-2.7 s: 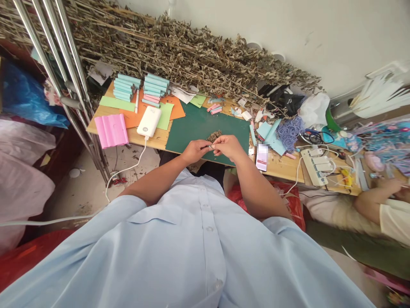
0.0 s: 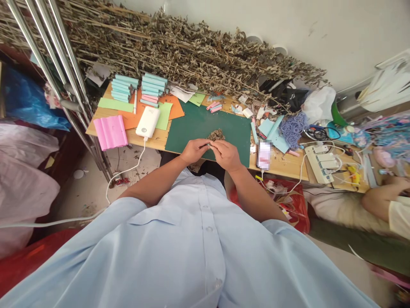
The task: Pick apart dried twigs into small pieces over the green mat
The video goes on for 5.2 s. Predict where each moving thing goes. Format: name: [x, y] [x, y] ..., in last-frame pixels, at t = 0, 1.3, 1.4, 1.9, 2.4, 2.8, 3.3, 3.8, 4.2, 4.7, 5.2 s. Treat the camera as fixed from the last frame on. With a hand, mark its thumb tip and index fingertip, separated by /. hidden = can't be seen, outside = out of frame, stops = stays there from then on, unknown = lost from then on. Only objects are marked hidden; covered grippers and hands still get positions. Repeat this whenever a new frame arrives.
right hand: [212, 147]/[208, 145] [213, 144]/[212, 145] [219, 140]/[217, 141] [226, 138]/[224, 135] [224, 139]/[222, 138] [228, 138]/[227, 138] [215, 141]/[213, 141] [213, 144]/[209, 145] [214, 145]/[210, 146] [214, 143]/[208, 141] [213, 144]/[208, 143]

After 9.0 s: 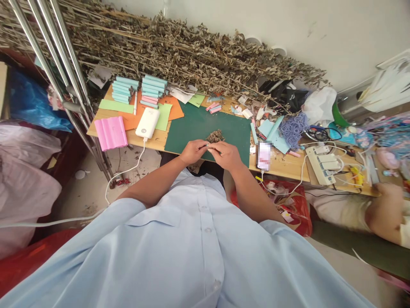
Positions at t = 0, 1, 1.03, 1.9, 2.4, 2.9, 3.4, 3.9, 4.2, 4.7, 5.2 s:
right hand: [210, 149]/[208, 147] [225, 146]/[222, 140] [225, 145]/[221, 141] [226, 148]/[222, 145] [228, 148]/[225, 141] [228, 143]/[226, 140] [221, 153]/[218, 150] [222, 152]/[220, 153] [220, 152]/[218, 151] stops

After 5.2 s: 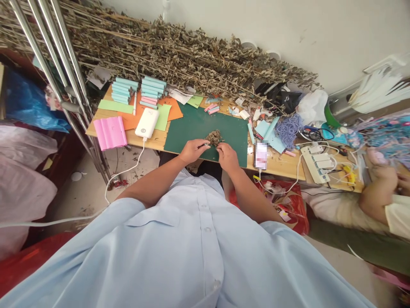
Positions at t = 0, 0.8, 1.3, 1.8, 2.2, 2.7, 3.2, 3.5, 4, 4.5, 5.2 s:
right hand: [219, 149]/[215, 149] [209, 143]/[205, 144] [210, 144]/[207, 145] [210, 147]/[204, 148] [208, 146]/[205, 149] [209, 145]/[207, 142] [209, 145]/[206, 147] [210, 144]/[207, 146] [210, 146]/[205, 148] [210, 146]/[205, 148] [209, 145]/[204, 140]

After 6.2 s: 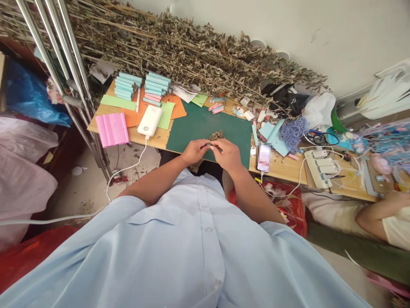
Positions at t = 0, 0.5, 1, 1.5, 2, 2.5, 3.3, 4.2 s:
right hand: [213, 146]/[209, 145] [212, 149]/[207, 145] [211, 148]/[208, 149] [219, 143]/[222, 143] [226, 145]/[225, 147] [228, 148]/[228, 148] [223, 146]/[221, 144] [213, 145]/[210, 146]

